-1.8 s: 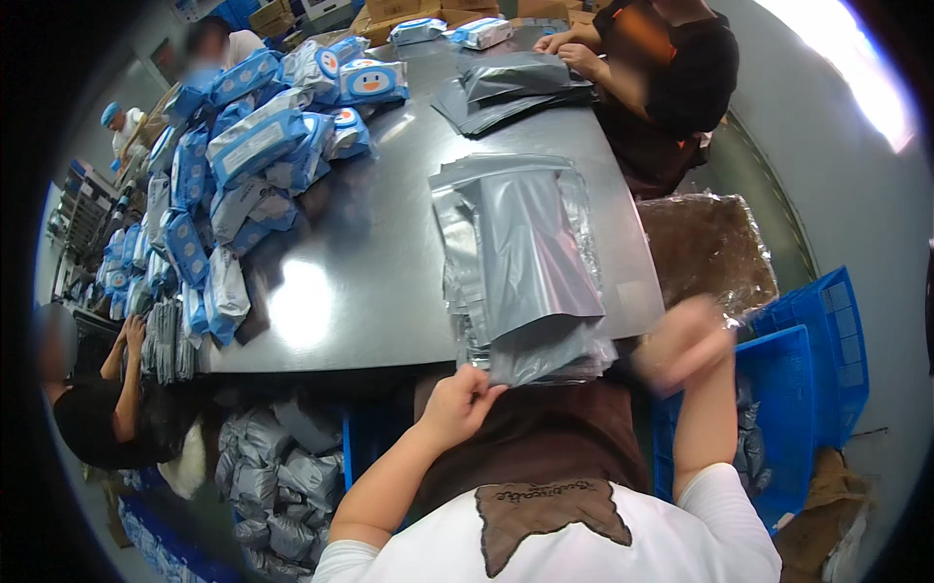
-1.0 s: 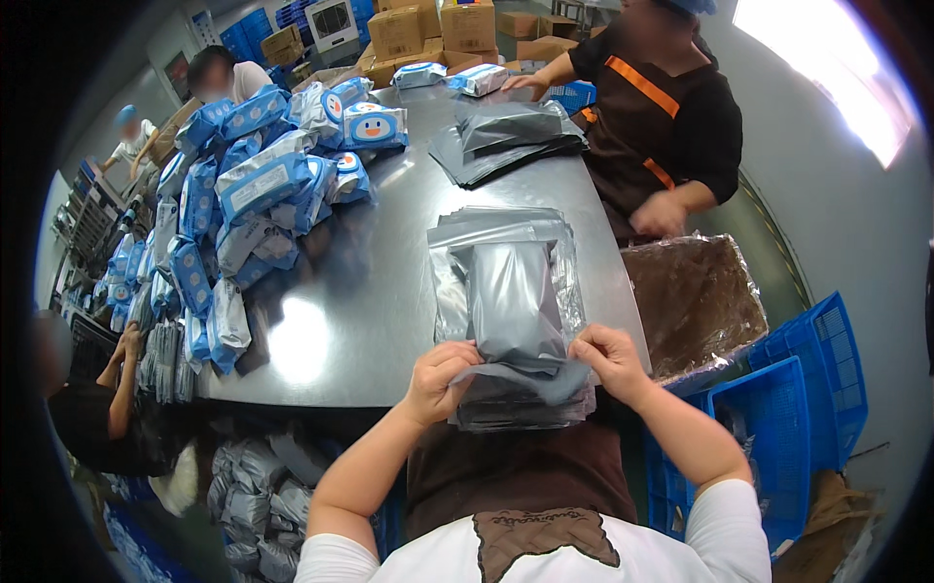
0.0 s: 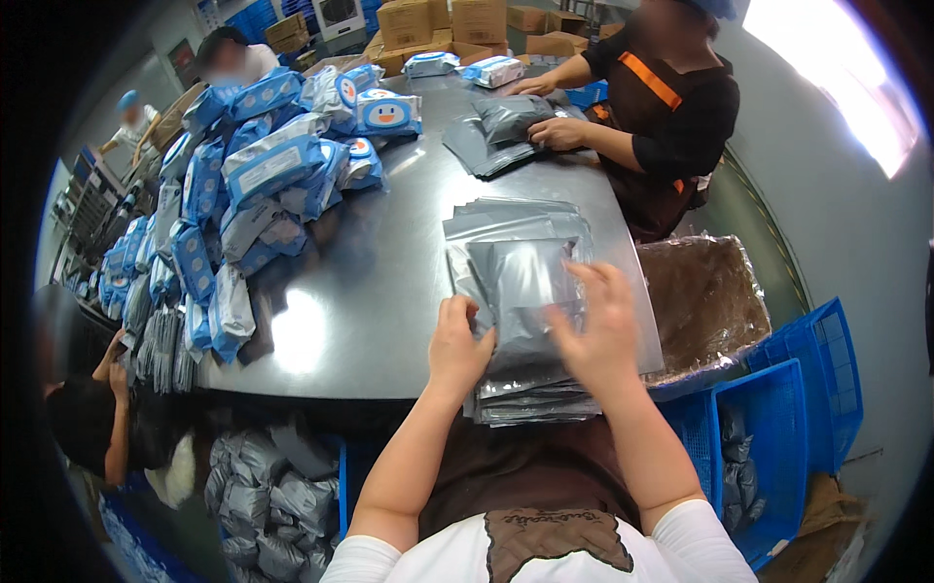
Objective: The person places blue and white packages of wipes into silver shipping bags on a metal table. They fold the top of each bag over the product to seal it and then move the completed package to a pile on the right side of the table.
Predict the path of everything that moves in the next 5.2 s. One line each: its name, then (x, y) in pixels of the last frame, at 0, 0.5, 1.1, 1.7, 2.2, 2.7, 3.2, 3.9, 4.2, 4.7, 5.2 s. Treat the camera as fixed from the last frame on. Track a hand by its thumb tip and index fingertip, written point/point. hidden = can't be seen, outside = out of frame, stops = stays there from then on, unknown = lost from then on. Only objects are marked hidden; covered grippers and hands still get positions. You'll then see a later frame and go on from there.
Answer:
silver shipping bag: (525, 303) (805, 410) hidden hidden hidden hidden hidden hidden hidden hidden hidden
silver shipping bag: hidden (538, 298) (538, 298) (522, 297) (520, 302) (468, 319) (477, 333) (479, 361) (481, 375) (460, 357) (479, 341)
blue and white wipes pack: (231, 308) (237, 288) (388, 279) (659, 323) (632, 424) (456, 523) (399, 538) hidden hidden hidden hidden
left hand: (489, 328)/(473, 312) (271, 292)/(232, 287) (353, 340)/(329, 278) (498, 368)/(505, 342) (540, 393)/(540, 316) (477, 450)/(458, 371) (455, 436)/(449, 399) (434, 468)/(408, 461) (417, 472)/(398, 452) (425, 422)/(414, 416) (434, 375)/(418, 370)
right hand: (535, 314)/(555, 275) (825, 425)/(834, 387) (653, 371)/(685, 291) (649, 353)/(619, 312) (578, 423)/(597, 360) (545, 446)/(545, 362) (486, 465)/(493, 450) (442, 479)/(449, 470) (688, 330)/(697, 305) (527, 418)/(535, 415) (460, 377)/(473, 313)

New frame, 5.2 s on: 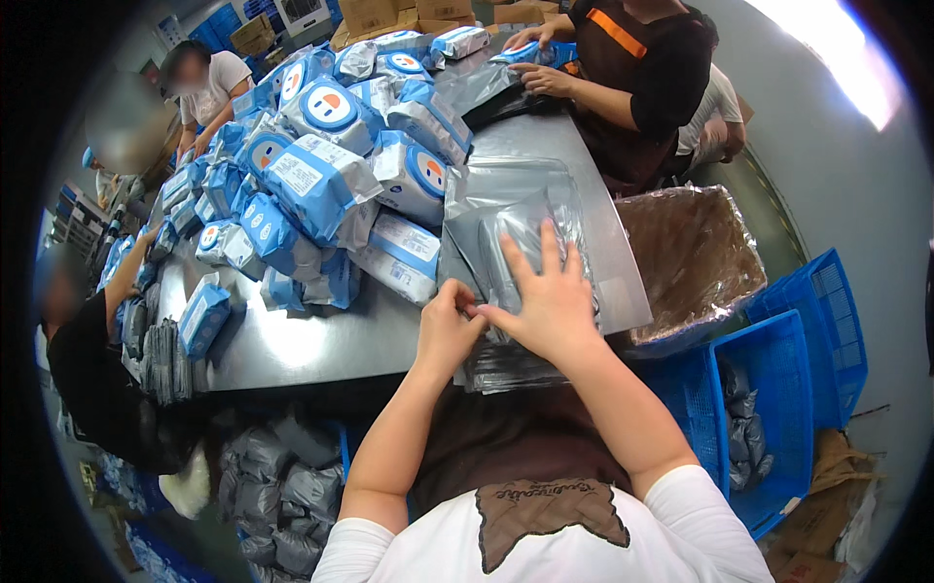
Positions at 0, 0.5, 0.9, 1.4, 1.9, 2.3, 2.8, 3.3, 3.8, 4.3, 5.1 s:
silver shipping bag: (530, 262) (767, 371) hidden hidden hidden hidden hidden hidden hidden hidden hidden
silver shipping bag: hidden (512, 233) (512, 233) (528, 249) (518, 265) (521, 264) (518, 239) (506, 240) (537, 262) (531, 267) (524, 281)
blue and white wipes pack: (398, 257) (399, 254) (417, 314) (657, 248) (642, 265) (581, 337) (577, 330) (550, 323) (544, 349) hidden hidden
left hand: (483, 307)/(468, 303) (437, 309)/(430, 243) (453, 389)/(418, 350) (534, 288)/(518, 239) (503, 334)/(497, 293) (493, 322)/(496, 294) (529, 337)/(525, 252) (509, 380)/(497, 314) (501, 367)/(495, 332) (485, 380)/(465, 375) (468, 342)/(485, 304)
right hand: (514, 300)/(524, 236) (760, 355)/(799, 332) (499, 394)/(494, 287) (681, 275)/(663, 252) (688, 311)/(656, 274) (613, 381)/(608, 307) (571, 382)/(574, 317) (577, 374)/(584, 288) (524, 411)/(532, 396) (507, 377)/(505, 356) (587, 317)/(566, 315)

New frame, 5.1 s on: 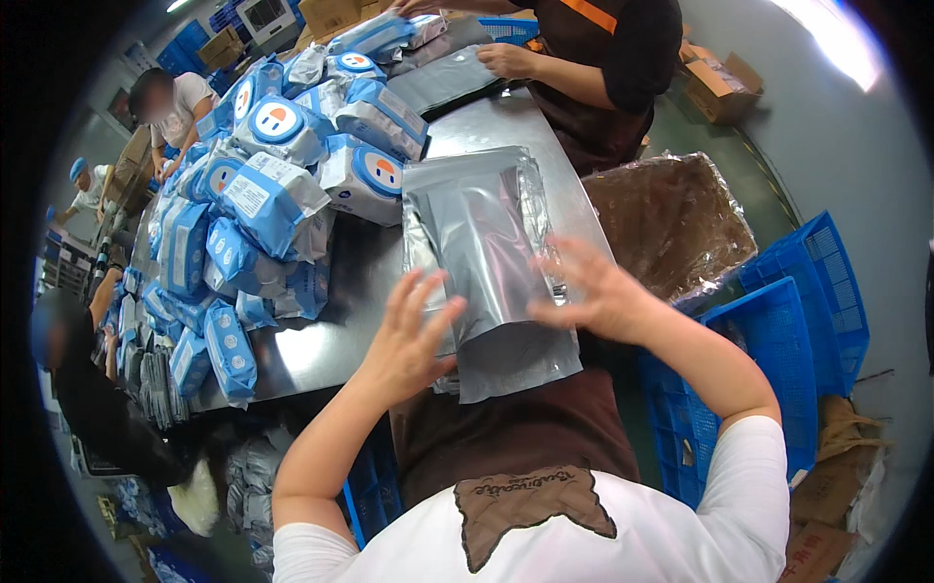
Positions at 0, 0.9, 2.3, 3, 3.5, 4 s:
silver shipping bag: (493, 277) (481, 244) hidden hidden hidden hidden
silver shipping bag: hidden hidden (472, 231) (466, 221) (477, 232) (484, 252)
blue and white wipes pack: (229, 350) (229, 350) (516, 263) (526, 285) (509, 305) hidden
left hand: (444, 344)/(452, 306) (426, 283)/(411, 276) (437, 311)/(439, 299) (484, 326)/(478, 258) (475, 343)/(458, 297) (481, 355)/(453, 327)
right hand: (566, 308)/(540, 309) (481, 254)/(480, 195) (548, 305)/(539, 233) (506, 327)/(520, 269) (532, 331)/(540, 285) (471, 330)/(476, 319)

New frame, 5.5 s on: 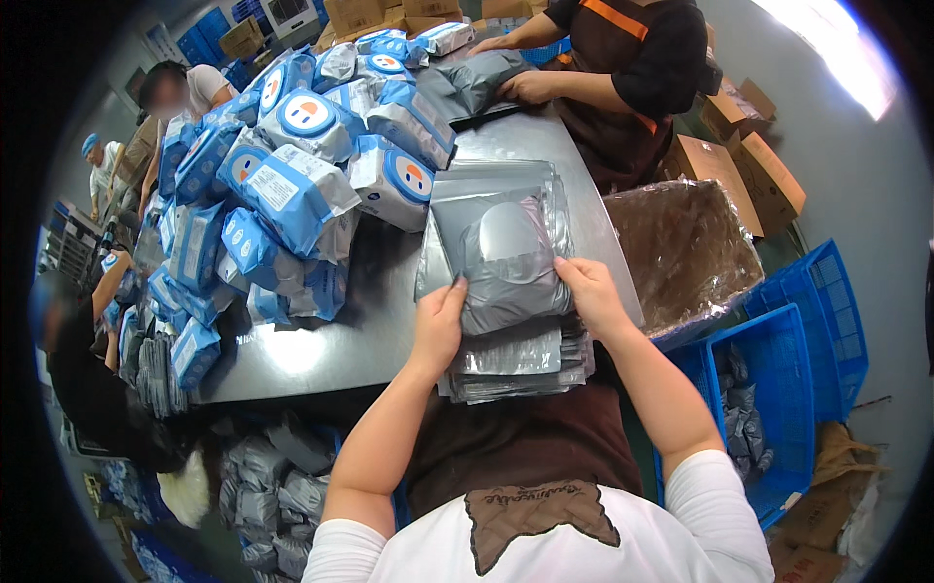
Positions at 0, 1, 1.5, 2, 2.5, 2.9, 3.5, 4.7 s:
silver shipping bag: hidden (486, 274) (486, 274) (469, 285) (473, 268) (479, 263) (495, 281) (479, 311)
blue and white wipes pack: (296, 197) (301, 193) (431, 296) (583, 265) (529, 363) (516, 339) (480, 364) hidden
left hand: (463, 284)/(464, 305) (340, 222)/(321, 167) (345, 247)/(393, 257) (435, 352)/(432, 345) (472, 370)/(471, 298) (482, 381)/(469, 315) (465, 376)/(458, 348) (408, 376)/(411, 347)
right hand: (554, 261)/(557, 284) (719, 361)/(743, 328) (503, 359)/(454, 303) (631, 315)/(594, 282) (545, 433)/(578, 353) (484, 385)/(526, 315) (499, 405)/(509, 399) (611, 295)/(593, 262)

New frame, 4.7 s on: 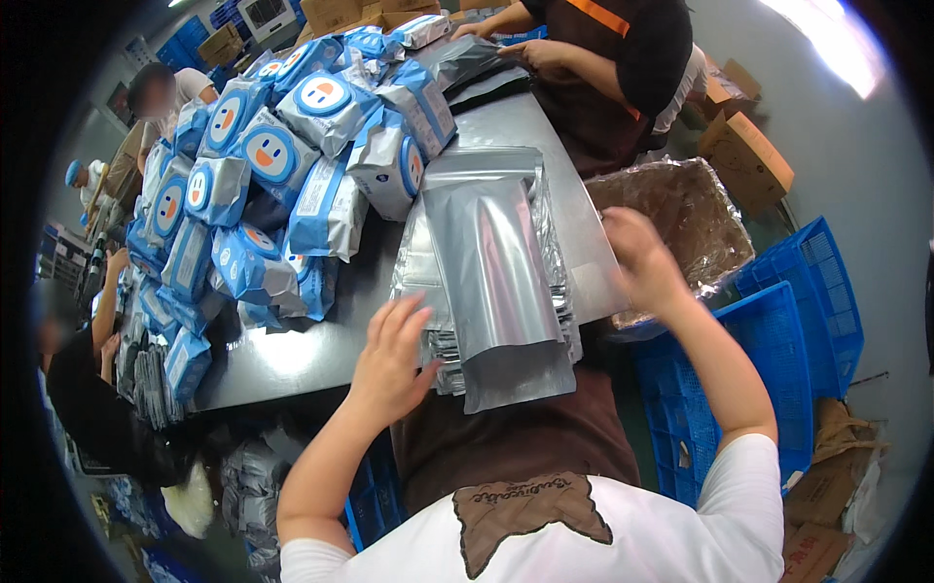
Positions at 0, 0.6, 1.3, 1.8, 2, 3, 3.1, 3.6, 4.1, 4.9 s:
silver shipping bag: (496, 284) (494, 259) (781, 360) hidden hidden hidden hidden hidden hidden hidden
silver shipping bag: hidden hidden (468, 241) (468, 241) (468, 241) (476, 252) (477, 237) (483, 224) (475, 223) (464, 241)
blue and white wipes pack: (388, 163) (388, 163) (376, 151) (336, 136) (394, 179) (569, 262) (569, 308) (537, 315) (506, 322) (497, 334)
left hand: (426, 357)/(431, 323) (450, 280)/(443, 303) (406, 170)/(336, 148) (270, 140)/(261, 154) (307, 166)/(314, 166) (472, 325)/(457, 300) (477, 328)/(458, 274) (491, 336)/(489, 271) (462, 348)/(473, 287) (480, 405)/(446, 327)
right hand: (617, 264)/(600, 232) (539, 266)/(543, 284) (772, 374)/(809, 357) (552, 315)/(569, 232) (464, 305)/(462, 202) (624, 295)/(604, 264) (638, 336)/(602, 300) (510, 370)/(561, 321) (524, 371)/(532, 307) (529, 383)/(528, 292)

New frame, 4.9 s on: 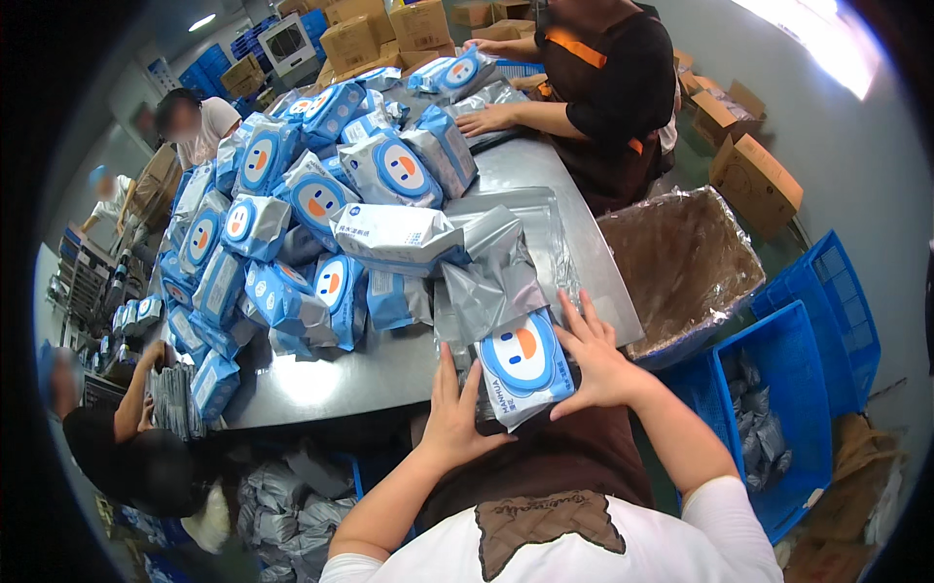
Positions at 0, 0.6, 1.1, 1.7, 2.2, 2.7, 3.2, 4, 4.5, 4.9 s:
silver shipping bag: (493, 280) (525, 280) (521, 296) (520, 313) (525, 296) (522, 296) (771, 427) hidden hidden hidden
silver shipping bag: hidden hidden hidden hidden hidden hidden (513, 283) (509, 265) (513, 268) (491, 257)
blue and white wipes pack: (398, 238) (398, 238) (398, 238) (398, 238) (398, 238) (398, 238) (398, 238) (517, 303) (567, 363) (548, 322)
left hand: (507, 432)/(477, 359) (503, 387)/(489, 337) (497, 418)/(479, 413) (454, 393)/(442, 366) (475, 354)/(476, 355) (482, 336)/(471, 327) (520, 352)/(508, 303) (499, 365)/(489, 335) (504, 354)/(491, 291) (514, 359)/(507, 302)
right hand: (553, 411)/(553, 327) (527, 408)/(529, 388) (502, 413)/(500, 395) (662, 263)/(660, 237) (583, 328)/(587, 339) (517, 322)/(519, 263) (678, 325)/(704, 279) (553, 372)/(535, 311) (599, 402)/(595, 333) (526, 371)/(557, 308)

